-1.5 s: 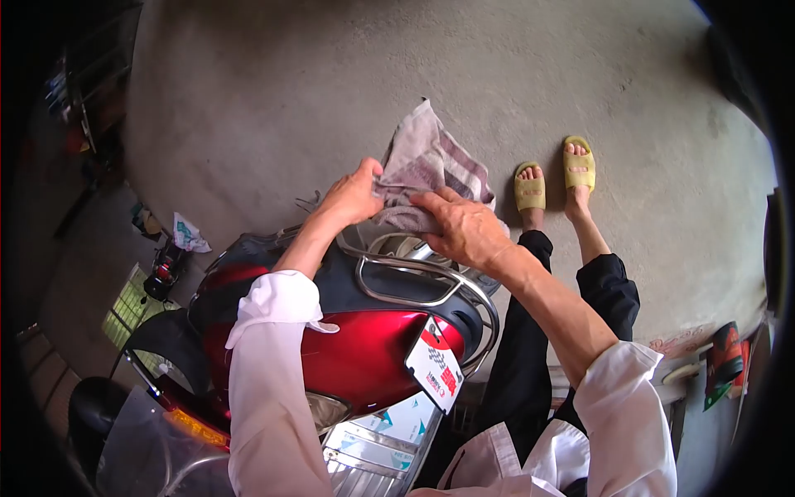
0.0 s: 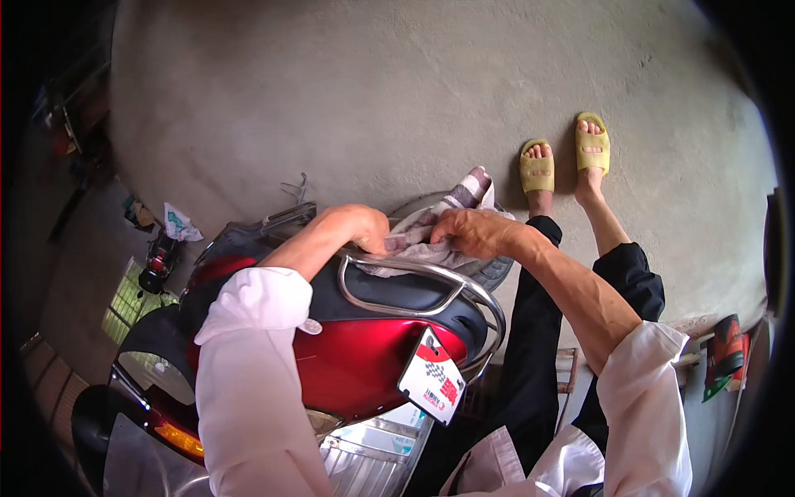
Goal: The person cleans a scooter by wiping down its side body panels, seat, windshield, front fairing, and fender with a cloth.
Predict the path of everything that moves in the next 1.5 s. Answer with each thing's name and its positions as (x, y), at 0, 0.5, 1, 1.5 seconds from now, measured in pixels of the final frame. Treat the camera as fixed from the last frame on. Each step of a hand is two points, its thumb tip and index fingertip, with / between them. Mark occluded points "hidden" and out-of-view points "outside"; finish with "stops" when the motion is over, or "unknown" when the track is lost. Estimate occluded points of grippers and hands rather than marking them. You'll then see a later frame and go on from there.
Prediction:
gray striped cloth: (432, 227) (412, 216) (395, 197) (341, 187)
left hand: (382, 267)/(374, 249) (376, 255)/(399, 212) (390, 221)/(399, 191) (332, 208)/(332, 196)
right hand: (455, 245)/(432, 244) (436, 261)/(417, 256) (407, 226)/(401, 181) (642, 330)/(644, 292)

